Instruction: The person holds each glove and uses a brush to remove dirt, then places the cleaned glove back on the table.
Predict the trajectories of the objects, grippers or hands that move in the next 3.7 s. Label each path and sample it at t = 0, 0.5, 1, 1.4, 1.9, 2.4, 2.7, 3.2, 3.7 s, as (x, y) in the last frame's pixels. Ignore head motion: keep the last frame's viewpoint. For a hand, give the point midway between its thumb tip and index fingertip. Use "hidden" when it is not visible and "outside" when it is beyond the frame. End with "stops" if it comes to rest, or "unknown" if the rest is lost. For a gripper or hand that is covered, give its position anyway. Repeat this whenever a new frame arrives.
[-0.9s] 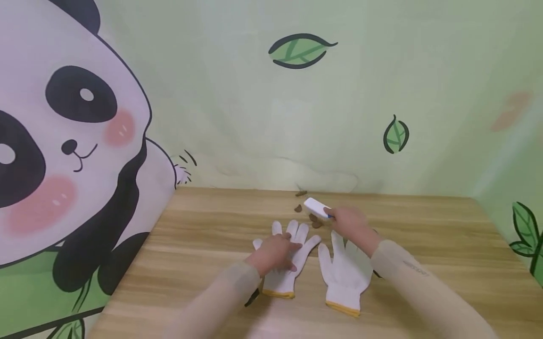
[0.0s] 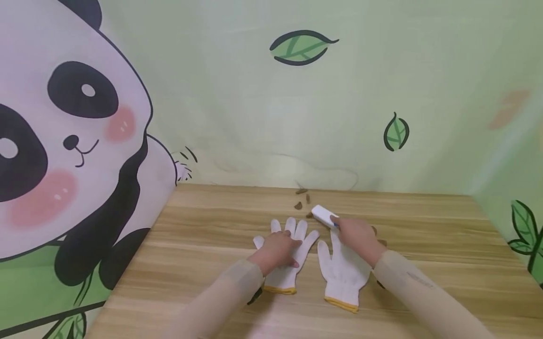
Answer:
white brush with blue handle: (326, 218) (343, 215) (397, 248) (403, 279) (395, 276) (389, 265) (384, 259) (384, 257) hidden
left hand: (296, 248) (298, 246) (305, 247) (336, 271) (342, 279) stops
right hand: (329, 220) (345, 217) (393, 251) (399, 283) (392, 281) (384, 270) (378, 263) (376, 263) unknown

